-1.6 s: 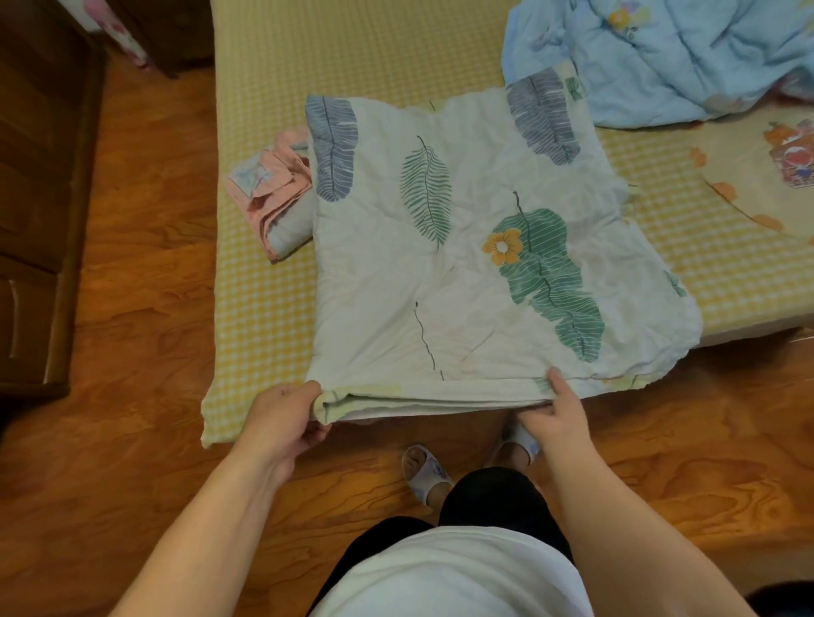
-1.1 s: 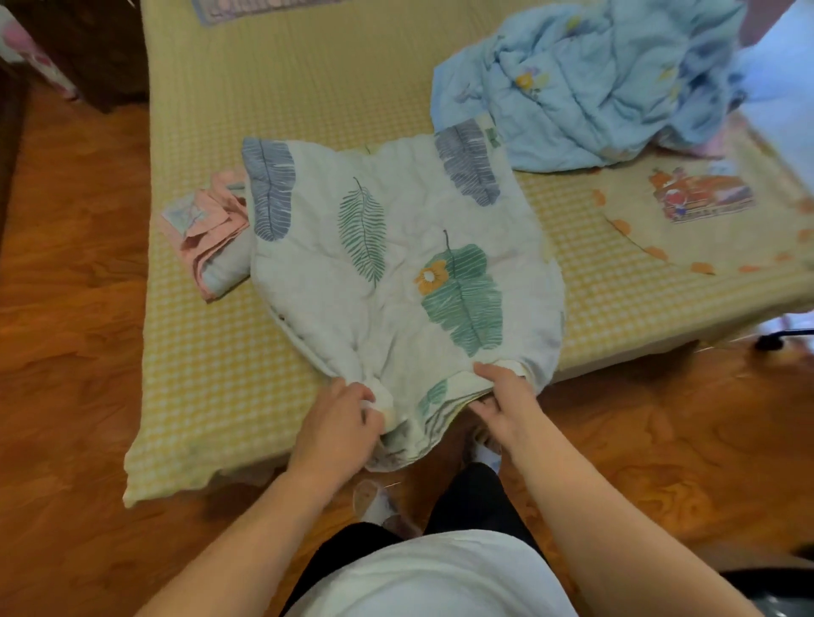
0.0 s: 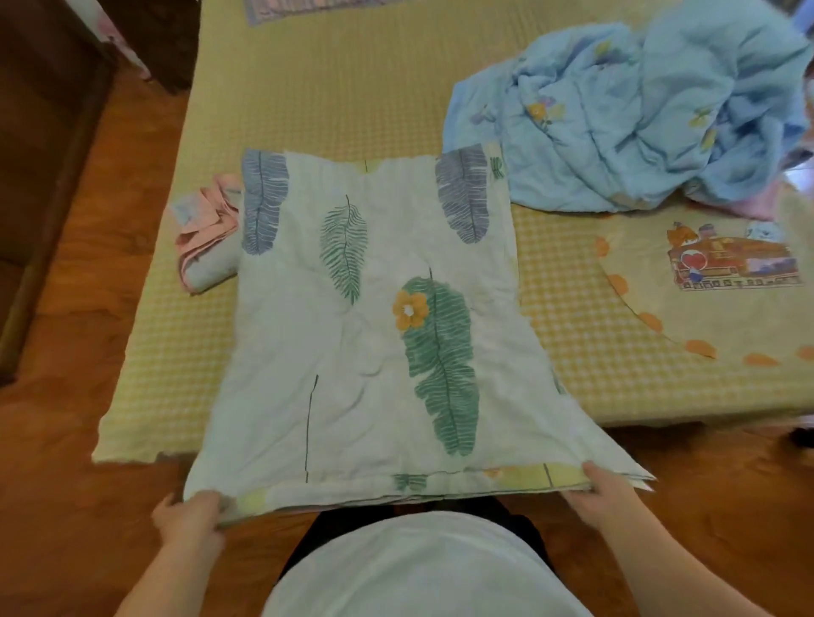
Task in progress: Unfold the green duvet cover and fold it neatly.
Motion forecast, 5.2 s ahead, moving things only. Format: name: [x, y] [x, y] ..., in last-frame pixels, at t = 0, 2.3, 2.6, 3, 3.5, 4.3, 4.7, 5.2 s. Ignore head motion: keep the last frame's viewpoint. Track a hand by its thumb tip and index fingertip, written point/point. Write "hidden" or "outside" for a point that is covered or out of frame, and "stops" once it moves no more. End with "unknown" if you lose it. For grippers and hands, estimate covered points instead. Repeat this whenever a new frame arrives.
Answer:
leaf-print duvet cover: [382, 337] outside outside [329, 220] [358, 266] [347, 275] [345, 278] [346, 282]

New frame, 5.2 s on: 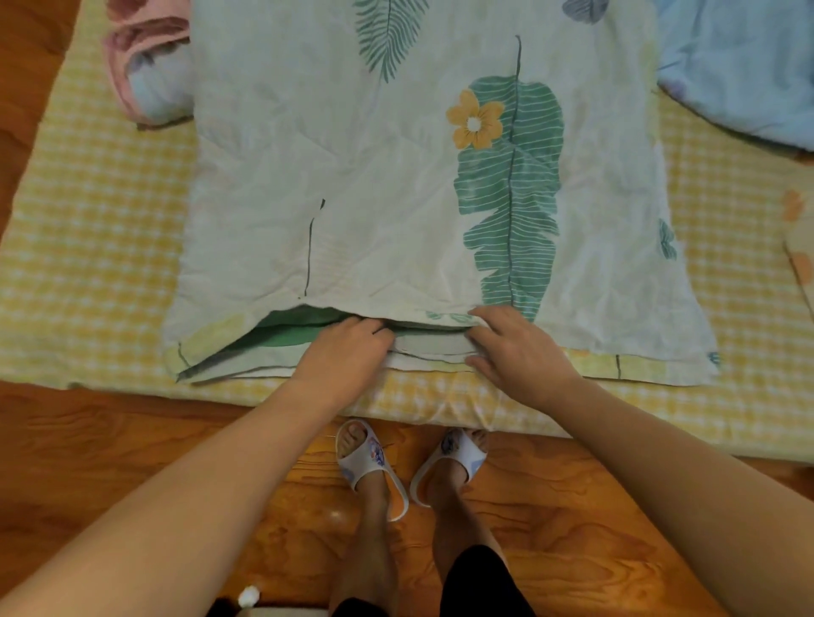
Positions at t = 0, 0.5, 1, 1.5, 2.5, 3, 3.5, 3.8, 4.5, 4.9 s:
leaf-print duvet cover: [432, 165] [432, 166] [436, 171] [431, 170] [441, 174] [442, 170] [479, 172] [524, 170] [482, 168] [476, 160]
left hand: [366, 357]/[382, 345] [373, 381]/[382, 363] [235, 364]/[223, 367] [381, 385]/[388, 351] [410, 411]/[430, 366] [442, 404]/[447, 358] [480, 359]/[486, 350] [480, 325]/[477, 331] [475, 363]/[472, 351] [450, 365]/[452, 343]
right hand: [473, 356]/[476, 337] [504, 369]/[505, 365] [509, 354]/[496, 334] [537, 350]/[532, 333] [612, 367]/[614, 337] [673, 359]/[697, 353] [709, 364]/[700, 382] [793, 279]/[752, 258] [692, 352]/[690, 368] [712, 271]/[687, 267]

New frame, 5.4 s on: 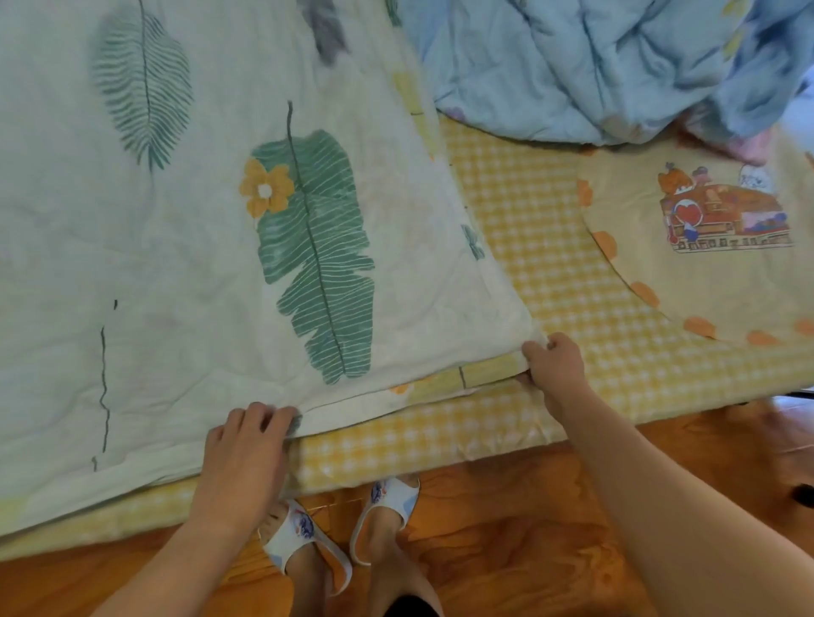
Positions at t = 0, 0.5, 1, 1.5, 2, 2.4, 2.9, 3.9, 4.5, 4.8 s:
leaf-print duvet cover: [235, 229] [220, 226] [220, 215] [183, 198] outside [15, 389] [64, 390] [252, 199] [313, 165] [316, 157]
left hand: [270, 461]/[288, 418] [255, 469]/[258, 430] [160, 451]/[182, 453] outside/[53, 400] outside outside outside [344, 135]/[359, 142] [356, 75]/[355, 80] [377, 78]/[383, 79]
right hand: [528, 349]/[535, 354] [529, 354]/[549, 371] [417, 352]/[419, 379] [444, 312]/[424, 301] [505, 263]/[498, 248] [500, 550]/[492, 514] [493, 607]/[483, 573] [473, 203]/[467, 203] [407, 198]/[393, 192] [431, 192]/[435, 189]

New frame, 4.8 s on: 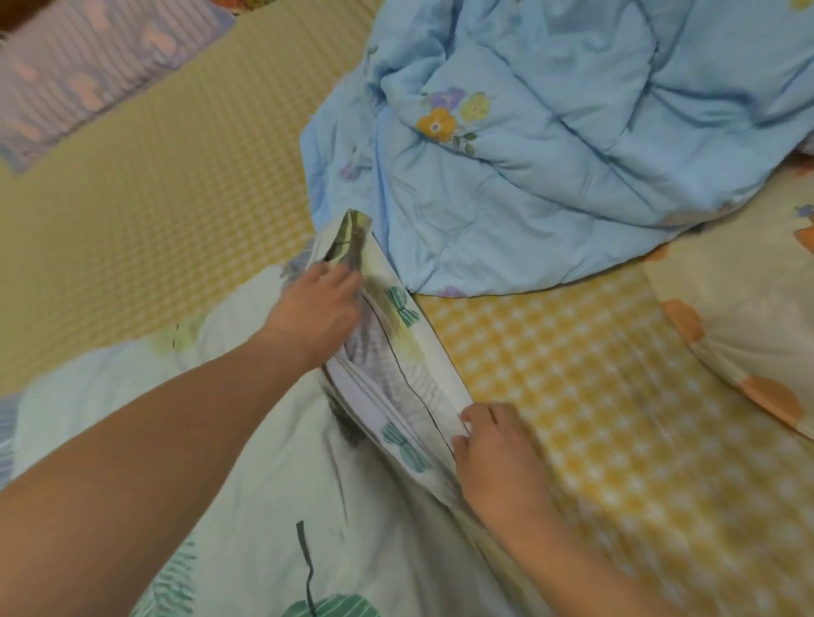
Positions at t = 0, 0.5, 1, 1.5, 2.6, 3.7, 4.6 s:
leaf-print duvet cover: [293, 477] [307, 448] [298, 438] [299, 435] [289, 437] [313, 563] outside
left hand: [336, 318]/[346, 307] [322, 232]/[330, 217] [327, 226]/[336, 216] [319, 217]/[324, 202] [340, 232]/[352, 224] [359, 305]/[380, 287] outside
right hand: [457, 432]/[462, 416] [452, 422]/[456, 424] [440, 421]/[450, 401] [440, 401]/[454, 377] [478, 411]/[477, 405] [539, 534]/[556, 550] outside

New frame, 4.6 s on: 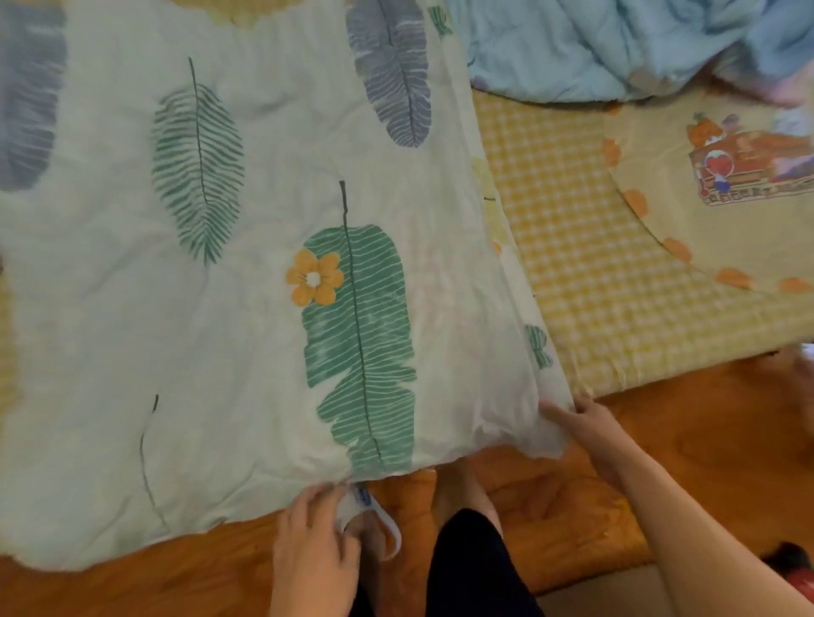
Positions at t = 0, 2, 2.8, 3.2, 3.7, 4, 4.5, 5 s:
leaf-print duvet cover: [267, 274] [132, 418] [358, 581] [300, 329] [311, 254] [278, 234] [213, 224] [212, 213]
folded pale cloth with pink trim: hidden [42, 129] [42, 129] [42, 129] [42, 129] [42, 129] [75, 141] [55, 122]
left hand: [348, 547]/[347, 500] outside outside outside [162, 226]/[149, 209] [52, 218]/[44, 203] outside [86, 165]/[70, 119]
right hand: [531, 405]/[543, 406] [771, 523]/[746, 459] outside/[782, 438] [637, 127]/[607, 165] [384, 170]/[403, 147] [236, 145]/[237, 117] [135, 153]/[159, 139] [166, 175]/[155, 140]

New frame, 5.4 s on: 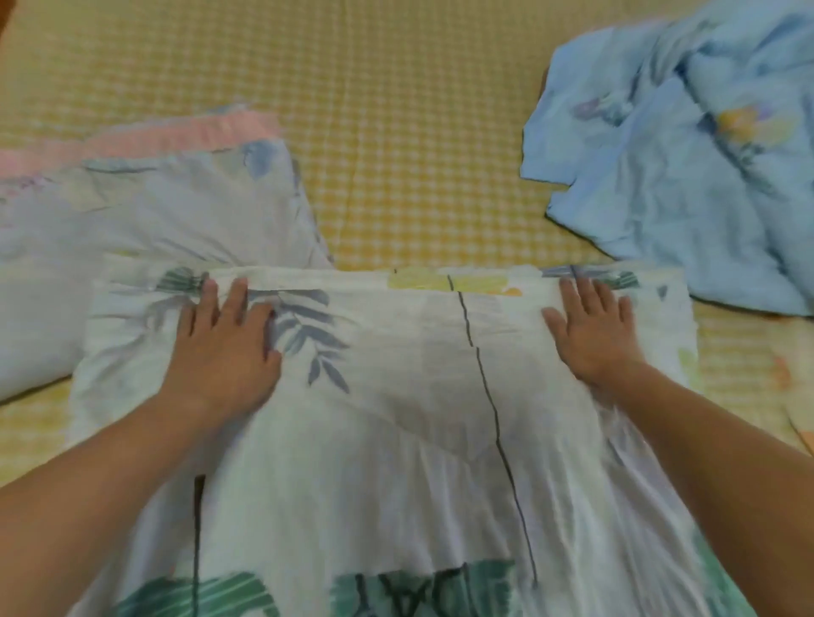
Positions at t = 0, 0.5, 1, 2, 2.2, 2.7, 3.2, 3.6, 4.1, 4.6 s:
leaf-print duvet cover: [394, 452] [433, 443] [426, 425] [452, 402] [442, 404] [444, 445] [406, 432] [412, 437] [437, 451] [419, 445]
left hand: [272, 346]/[262, 308] [309, 325]/[312, 300] [373, 294]/[361, 274] [371, 276]/[352, 282] [364, 261]/[355, 245] [323, 354]/[290, 317] [288, 295]/[256, 254] [309, 583]/[292, 516] [189, 556]/[165, 493] [180, 407]/[139, 370]
right hand: [552, 307]/[567, 281] [565, 344]/[570, 339] [581, 294]/[583, 282] [667, 284]/[670, 284] [633, 263]/[626, 248] [566, 303]/[580, 272] [478, 303]/[495, 270] [560, 503]/[569, 450] [552, 445]/[568, 401] [514, 330]/[533, 295]

